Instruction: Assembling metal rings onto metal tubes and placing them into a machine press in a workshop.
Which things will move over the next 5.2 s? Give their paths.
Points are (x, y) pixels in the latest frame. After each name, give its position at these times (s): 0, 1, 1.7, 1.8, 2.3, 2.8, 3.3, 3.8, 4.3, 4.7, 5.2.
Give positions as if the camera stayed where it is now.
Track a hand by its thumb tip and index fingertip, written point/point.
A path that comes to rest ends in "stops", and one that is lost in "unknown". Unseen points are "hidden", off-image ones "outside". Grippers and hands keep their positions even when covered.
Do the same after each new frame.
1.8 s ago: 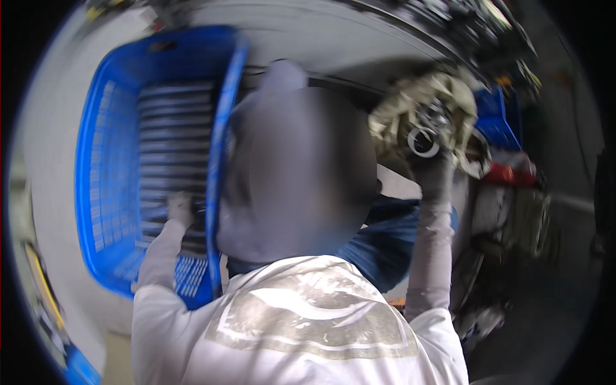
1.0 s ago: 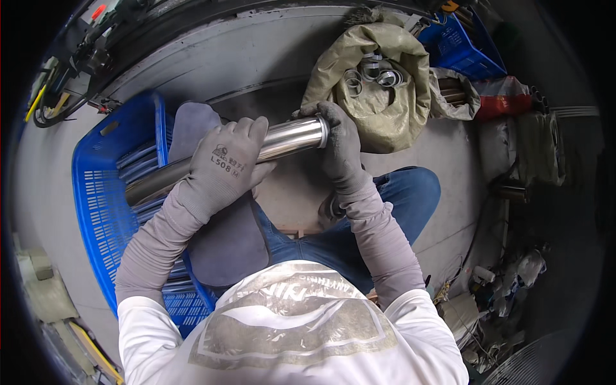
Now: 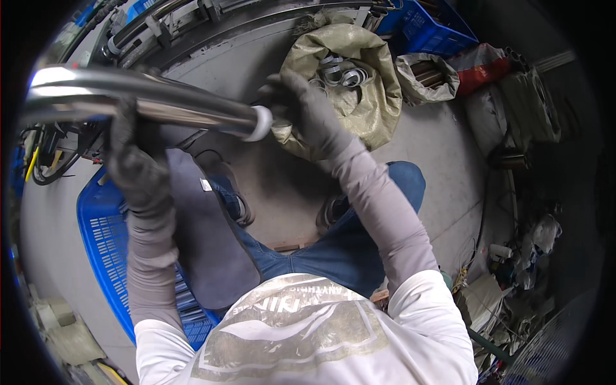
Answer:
shiny steel tube: (140, 96) (216, 170) (219, 173) (225, 173) (223, 172) (204, 177) (208, 166) outside hidden hidden hidden
shiny steel tube: hidden hidden hidden hidden hidden hidden hidden hidden hidden (199, 316) (217, 289)
silver metal ring: (259, 123) (139, 230) (139, 228) (140, 224) (139, 224) (130, 243) (133, 228) (99, 40) hidden hidden hidden
silver metal ring: hidden (331, 109) (321, 119) (309, 114) (310, 131) (280, 124) (293, 114) hidden hidden hidden hidden
silver metal ring: hidden hidden hidden hidden hidden hidden hidden (330, 104) (328, 105) (339, 101) (316, 120)
left hand: (150, 125)/(135, 99) (218, 183)/(214, 149) (224, 186)/(220, 154) (230, 187)/(227, 154) (231, 187)/(224, 153) (211, 194)/(205, 155) (209, 184)/(200, 144) outside (188, 32)/(189, 5) (174, 272)/(168, 263) (221, 284)/(217, 279)
right hand: (287, 86)/(278, 80) (338, 111)/(330, 73) (305, 114)/(301, 98) (307, 116)/(305, 98) (301, 125)/(287, 113) (315, 88)/(324, 79) (330, 80)/(344, 79) (333, 98)/(331, 87) (328, 107)/(325, 93) (341, 107)/(332, 95) (314, 121)/(307, 109)

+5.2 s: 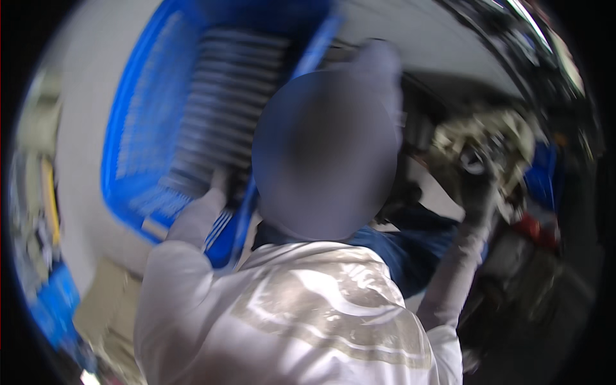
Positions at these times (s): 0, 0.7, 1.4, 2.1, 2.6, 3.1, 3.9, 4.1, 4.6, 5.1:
shiny steel tube: (229, 185) (501, 141) (480, 156) (592, 177) (508, 163) (499, 160) (502, 170) (498, 169) (501, 168) (512, 170)
silver metal ring: (473, 160) (473, 157) (466, 165) (493, 133) (364, 81) (340, 78) (353, 78) (349, 78) (353, 75) (366, 79)
left hand: (230, 180)/(229, 172) (388, 105)/(417, 74) (420, 145)/(439, 125) (525, 59)/(539, 45) (418, 134)/(445, 107) (419, 137)/(445, 109) (420, 144)/(448, 117) (417, 144)/(446, 116) (419, 143)/(450, 116) (427, 146)/(455, 113)
right hand: (472, 159)/(474, 147) (487, 151)/(477, 136) (477, 157)/(469, 142) (491, 134)/(490, 124) (471, 134)/(474, 133) (504, 176)/(494, 147) (475, 163)/(488, 147) (471, 160)/(489, 147) (466, 160)/(490, 149) (483, 163)/(492, 151)

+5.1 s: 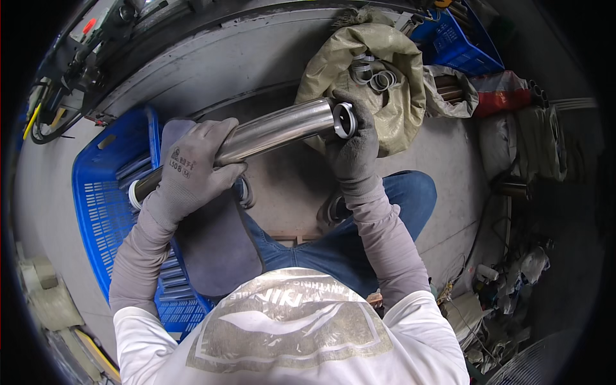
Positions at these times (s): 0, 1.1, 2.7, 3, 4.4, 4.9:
shiny steel tube: (231, 146) (218, 36) hidden hidden outside outside
shiny steel tube: hidden hidden (195, 292) (179, 255) (225, 109) (210, 125)
silver metal ring: (135, 195) (89, 112) hidden hidden hidden (136, 3)
silver metal ring: (345, 120) (305, 45) hidden hidden hidden hidden
silver metal ring: hidden hidden (373, 103) (328, 120) (342, 121) (110, 188)
left hand: (238, 169)/(236, 120) (183, 83)/(198, 35) (207, 287)/(207, 283) (183, 263)/(176, 258) (251, 180)/(245, 148) (213, 142)/(203, 99)
right hand: (334, 114)/(337, 94) (357, 75)/(366, 58) (384, 92)/(366, 92) (340, 105)/(319, 107) (327, 116)/(328, 103) (350, 89)/(366, 70)

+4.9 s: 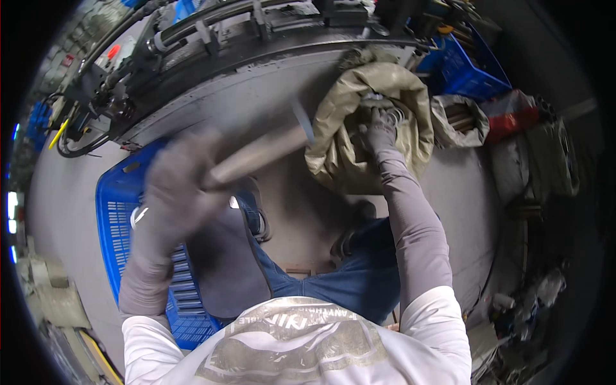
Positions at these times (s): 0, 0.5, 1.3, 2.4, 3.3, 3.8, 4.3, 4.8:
shiny steel tube: (223, 171) (214, 205) (225, 214) (230, 195) (225, 9) hidden hidden hidden
shiny steel tube: (214, 306) (214, 306) (214, 306) (214, 306) (214, 306) (214, 306) (215, 311) (180, 254)
silver metal ring: (138, 218) (145, 245) (150, 240) (153, 236) (153, 46) hidden hidden hidden
silver metal ring: hidden (338, 138) (309, 178) (320, 158) outside hidden hidden hidden
silver metal ring: hidden hidden hidden (366, 130) (361, 153) (375, 150) (361, 158) (314, 180)
left hand: (227, 186)/(217, 150) (245, 205)/(234, 190) (256, 210)/(248, 185) (232, 220)/(225, 179) (224, 18)/outside (179, 244)/(175, 235) (239, 310)/(238, 303) (181, 266)/(173, 251)
right hand: (358, 128)/(373, 107) (332, 136)/(330, 119) (311, 157)/(295, 157) (369, 128)/(363, 122) (356, 160)/(356, 145) (368, 155)/(360, 135) (350, 173)/(359, 144) (305, 184)/(305, 165)

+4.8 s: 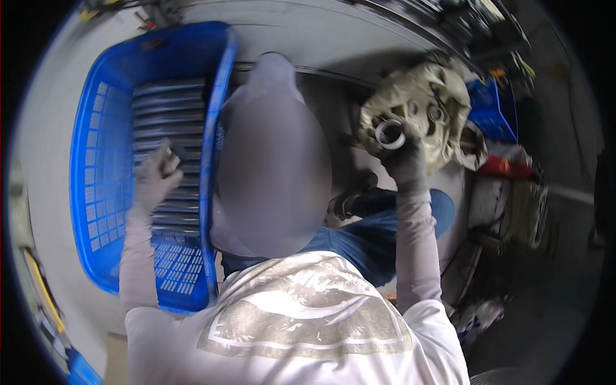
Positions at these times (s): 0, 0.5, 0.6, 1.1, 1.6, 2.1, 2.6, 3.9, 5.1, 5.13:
shiny steel tube: (169, 164) (342, 122) (352, 121) (397, 116) (550, 107) (408, 113) (400, 120) (400, 103) outside outside
silver metal ring: (390, 134) (396, 134) (396, 135) (384, 111) (361, 70) (249, 100) (236, 103) (241, 100) outside outside
silver metal ring: (415, 108) (415, 108) (415, 108) (415, 108) (414, 103) (414, 97) (419, 132) (401, 120) outside outside
silver metal ring: (435, 113) (435, 113) (435, 113) (435, 113) (435, 113) (435, 113) (435, 113) (426, 111) (450, 130) (451, 131)
left hand: (176, 177)/(170, 156) (338, 138)/(345, 112) (340, 142)/(347, 116) (379, 152)/(402, 116) (388, 11)/outside (338, 126)/(352, 97) (346, 129)/(353, 107) (319, 130)/(335, 91) outside outside
right hand: (383, 133)/(383, 116) (400, 121)/(390, 108) (401, 124)/(392, 110) (402, 114)/(394, 106) (423, 96)/(427, 90) (413, 95)/(413, 87) (410, 123)/(418, 106) (418, 113)/(427, 104) (455, 124)/(440, 111) (454, 124)/(440, 111)

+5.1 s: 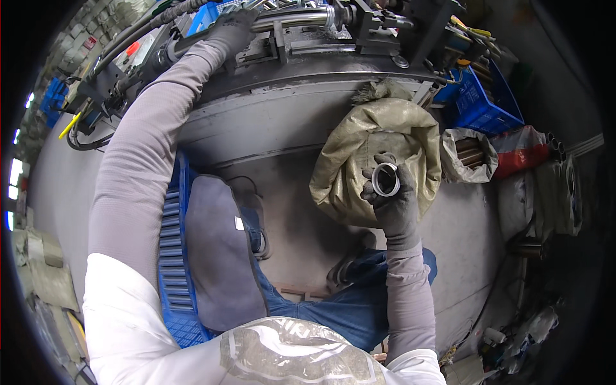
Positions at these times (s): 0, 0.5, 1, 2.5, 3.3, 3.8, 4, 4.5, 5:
shiny steel tube: (252, 24) hidden hidden hidden (252, 43) (252, 43) (252, 43) hidden hidden
shiny steel tube: hidden hidden (205, 312) (212, 230) (230, 216) (156, 126) (243, 209) (248, 219) (246, 222)
silver metal ring: (386, 180) (412, 168) (384, 189) (285, 227) (259, 224) (233, 220) (171, 250) (162, 252) (161, 251)
silver metal ring: (404, 152) (404, 152) (404, 152) (404, 152) (404, 152) (385, 163) (376, 168) (348, 183) (329, 201)
left hand: (248, 33)/(254, 11) (166, 211)/(163, 199) (229, 308)/(230, 304) (264, 226)/(258, 208) (277, 248)/(272, 213) (165, 125)/(157, 102) (239, 220)/(246, 183) (260, 229)/(257, 200) (264, 233)/(260, 205)
right hand: (389, 170)/(376, 158) (410, 163)/(394, 154) (376, 190)/(373, 181) (287, 203)/(283, 185) (300, 202)/(302, 180) (362, 137)/(375, 132) (372, 156)/(387, 141) (337, 185)/(339, 166) (322, 188)/(318, 175)

